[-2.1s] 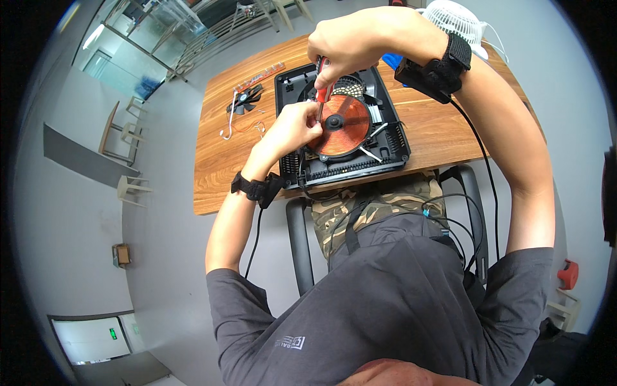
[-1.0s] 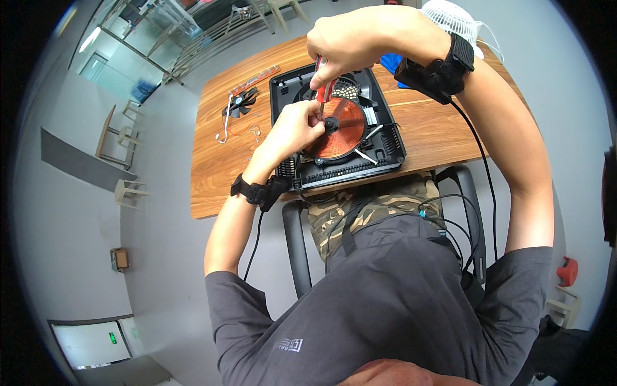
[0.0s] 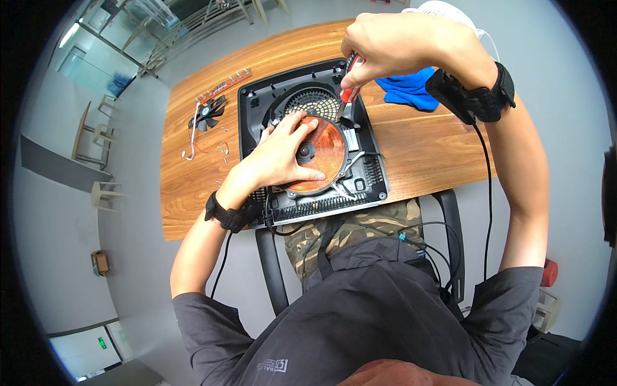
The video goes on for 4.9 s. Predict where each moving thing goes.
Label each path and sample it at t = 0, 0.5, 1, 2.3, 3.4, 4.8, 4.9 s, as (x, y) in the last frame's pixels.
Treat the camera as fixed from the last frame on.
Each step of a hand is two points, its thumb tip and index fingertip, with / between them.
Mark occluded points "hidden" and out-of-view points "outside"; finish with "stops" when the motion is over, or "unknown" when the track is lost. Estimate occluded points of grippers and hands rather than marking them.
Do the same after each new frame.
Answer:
red and white screwdriver: (351, 85) (351, 84) (345, 89) (324, 86) (333, 83) stops
right hand: (347, 83)/(375, 63) (352, 84)/(383, 66) (345, 88)/(377, 69) (302, 69)/(320, 63) (336, 79)/(345, 61) (325, 75)/(348, 64) (325, 86)/(348, 63)

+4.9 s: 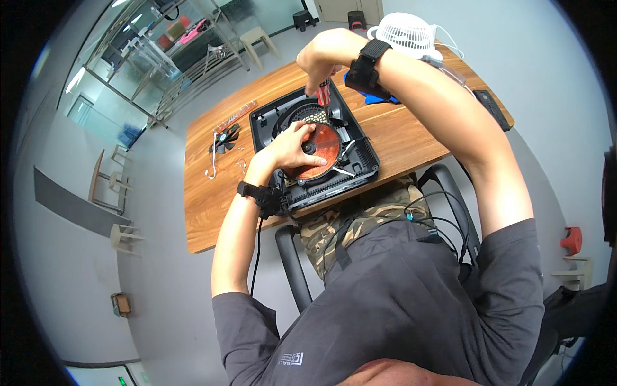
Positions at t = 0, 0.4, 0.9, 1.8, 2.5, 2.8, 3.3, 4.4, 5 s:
right hand: (314, 93)/(328, 76) (315, 94)/(325, 83) (324, 96)/(325, 79) (321, 96)/(339, 84) (324, 98)/(329, 77) (310, 85)/(331, 75) (329, 109)/(338, 86) (314, 88)/(335, 80) (318, 85)/(332, 83)

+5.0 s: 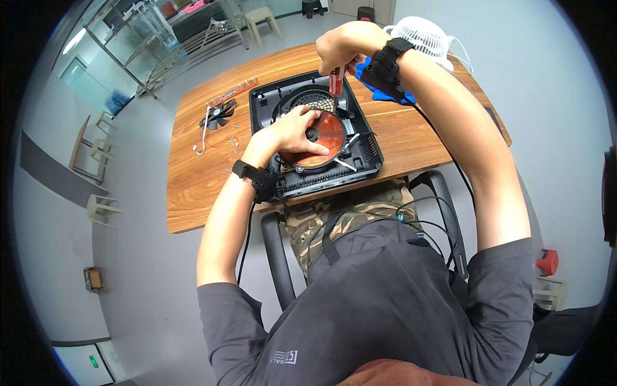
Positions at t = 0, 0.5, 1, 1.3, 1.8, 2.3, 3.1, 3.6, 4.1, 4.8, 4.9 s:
red and white screwdriver: (336, 80) (332, 82) (336, 82) (324, 68) (384, 71) (371, 94) (372, 105) stops
blue cloth: (378, 89) (378, 89) (378, 89) (378, 89) (378, 89) (378, 89) (378, 89) (378, 89) (378, 89) (378, 89) (377, 68)
left hand: (324, 154)/(315, 113) (323, 153)/(316, 112) (325, 154)/(317, 112) (325, 154)/(317, 114) (332, 155)/(321, 113) (332, 154)/(322, 114) (333, 154)/(322, 113) (333, 155)/(322, 113) (254, 107)/(255, 100) (219, 119)/(220, 107) (221, 119)/(222, 106)
right hand: (332, 70)/(345, 71) (338, 86)/(341, 71) (328, 79)/(347, 69) (321, 65)/(348, 57) (389, 69)/(402, 67) (377, 98)/(386, 92) (372, 113)/(386, 101) (363, 98)/(379, 96) (352, 100)/(362, 100) (368, 84)/(376, 80) (374, 82)/(381, 73)

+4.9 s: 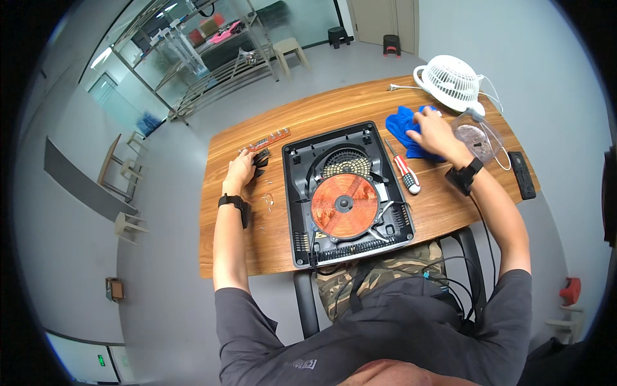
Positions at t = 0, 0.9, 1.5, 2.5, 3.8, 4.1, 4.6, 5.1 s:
black cooling fan: (258, 160) (214, 122) (227, 129) hidden (280, 176) (277, 180) (288, 182) (315, 210)
blue cloth: (412, 130) (411, 129) (392, 110) (250, 181) (309, 145) (306, 164) (319, 171) (352, 189)
left hand: (253, 167)/(254, 154) (209, 132)/(214, 122) (212, 137)/(227, 124) (228, 153)/(249, 129) (267, 176)/(288, 161) (263, 176)/(285, 148) (280, 180)/(298, 156) (294, 206)/(316, 189)
right hand: (407, 136)/(414, 125) (411, 145)/(411, 124) (391, 100)/(397, 81) (239, 177)/(242, 117) (285, 106)/(303, 90) (295, 151)/(302, 112) (309, 151)/(316, 120) (347, 159)/(339, 140)

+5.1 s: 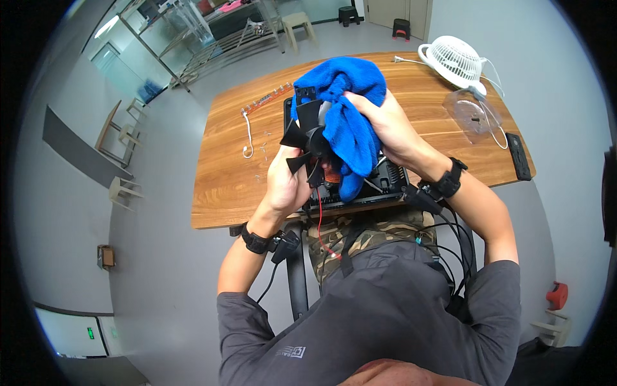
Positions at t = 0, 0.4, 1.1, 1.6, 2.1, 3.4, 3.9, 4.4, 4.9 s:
black cooling fan: (312, 140) (311, 143) (311, 135) (311, 127) (318, 119) (306, 103) (295, 100) (298, 98) (301, 102)
blue cloth: (349, 114) (340, 126) (337, 119) (362, 104) (348, 110) (356, 88) (334, 95) (354, 84) (336, 93)
left hand: (292, 139)/(315, 125) (298, 138)/(316, 121) (282, 129)/(321, 128) (283, 128)/(315, 126) (298, 118)/(326, 117) (306, 101)/(300, 90) (311, 107)/(296, 100) (296, 99)/(283, 93) (308, 108)/(292, 97)
right hand: (346, 95)/(340, 82) (336, 125)/(336, 89) (335, 125)/(337, 89) (354, 98)/(364, 74) (339, 103)/(345, 80) (338, 84)/(360, 58) (327, 93)/(337, 69) (345, 71)/(358, 54) (322, 89)/(330, 64)

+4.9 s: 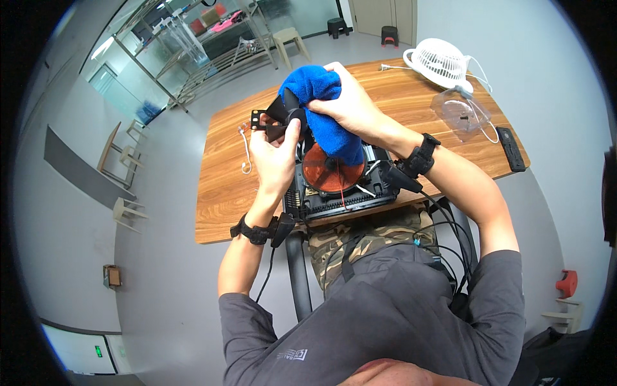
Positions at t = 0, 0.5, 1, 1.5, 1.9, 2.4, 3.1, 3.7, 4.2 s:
black cooling fan: (290, 117) (287, 111) (295, 113) (292, 118) (282, 110) (282, 113) (279, 105) (285, 112) (306, 101)
blue cloth: (322, 106) (331, 98) (313, 86) (322, 95) (315, 92) (339, 88) (416, 96) (408, 108) (419, 99)
left hand: (297, 122)/(282, 113) (284, 110)/(277, 105) (306, 120)/(302, 118) (294, 121)/(291, 121) (288, 115)/(285, 109) (280, 114)/(281, 112) (277, 103)/(276, 100) (277, 103)/(284, 109) (302, 110)/(299, 95)
right hand: (308, 103)/(314, 79) (320, 94)/(330, 71) (311, 100)/(318, 62) (317, 97)/(326, 65) (312, 110)/(321, 67) (336, 90)/(341, 60) (421, 91)/(418, 72) (392, 89)/(401, 74) (304, 94)/(310, 88)

